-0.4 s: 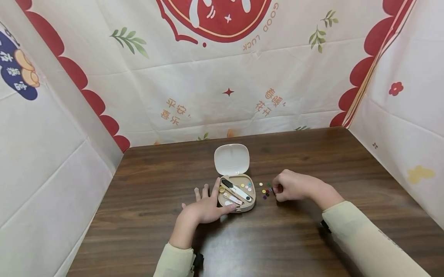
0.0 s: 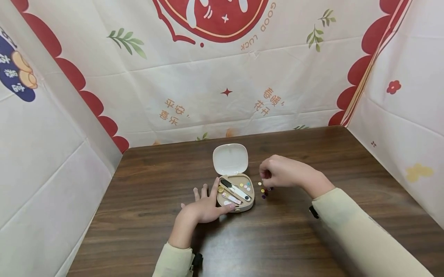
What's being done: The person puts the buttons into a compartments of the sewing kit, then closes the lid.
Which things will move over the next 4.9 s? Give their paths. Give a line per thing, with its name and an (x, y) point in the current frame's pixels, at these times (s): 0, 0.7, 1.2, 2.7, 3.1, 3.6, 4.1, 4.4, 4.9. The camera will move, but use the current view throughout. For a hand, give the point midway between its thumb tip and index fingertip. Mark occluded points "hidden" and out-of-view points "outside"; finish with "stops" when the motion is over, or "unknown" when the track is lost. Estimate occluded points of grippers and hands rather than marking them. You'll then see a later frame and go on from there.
pink button: (263, 179) (245, 179) stops
right hand: (274, 180) (256, 180) (255, 179) (279, 185) stops

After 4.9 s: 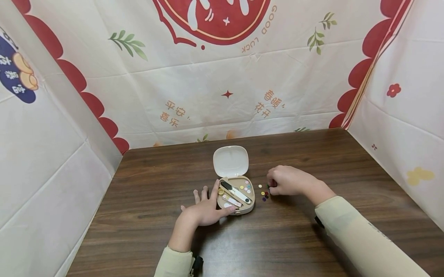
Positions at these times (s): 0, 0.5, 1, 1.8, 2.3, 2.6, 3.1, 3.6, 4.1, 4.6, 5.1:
dark blue button: (269, 189) (267, 188) (260, 186) (246, 185) stops
right hand: (280, 189) (278, 188) (271, 188) (256, 187) (254, 187) (254, 187) (253, 186) (259, 179) (274, 184) stops

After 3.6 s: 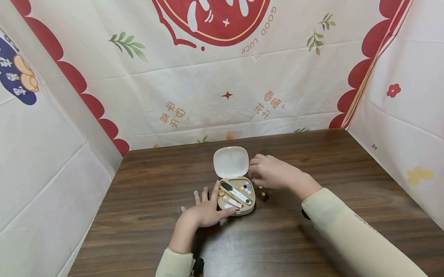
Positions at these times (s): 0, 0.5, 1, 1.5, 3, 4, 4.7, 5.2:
green button: hidden hidden (268, 186) (268, 186) (267, 186) (261, 181) (242, 179) (238, 184)
right hand: (260, 180) (274, 184) (277, 187) (276, 187) (278, 187) (271, 181) (252, 179) (248, 183)

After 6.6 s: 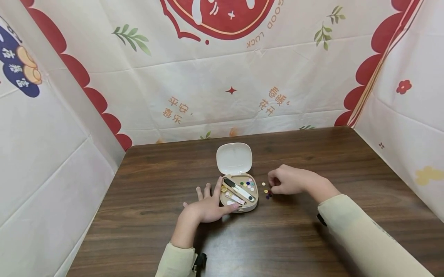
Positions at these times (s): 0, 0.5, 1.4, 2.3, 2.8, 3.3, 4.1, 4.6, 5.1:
dark gray button: (270, 190) (270, 190) (269, 190) (270, 190) (269, 191) (270, 190) (245, 178) stops
right hand: (281, 188) (281, 192) (281, 192) (281, 192) (282, 193) (282, 191) (255, 181) stops

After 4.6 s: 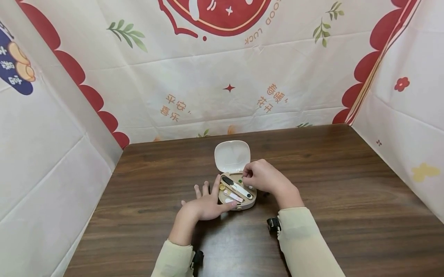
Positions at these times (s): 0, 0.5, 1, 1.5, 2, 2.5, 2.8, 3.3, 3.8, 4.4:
right hand: (253, 179) (251, 178) (260, 180) (273, 192) (275, 196) (276, 195) (276, 195) (278, 196) stops

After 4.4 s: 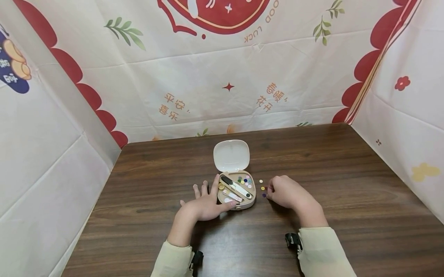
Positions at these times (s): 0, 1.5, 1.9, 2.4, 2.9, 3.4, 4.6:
dark maroon button: (268, 192) (254, 171) (248, 168) (242, 166) (238, 168) (236, 176) (236, 177)
right hand: (279, 194) (263, 172) (259, 168) (252, 166) (248, 167) (246, 175) (245, 177)

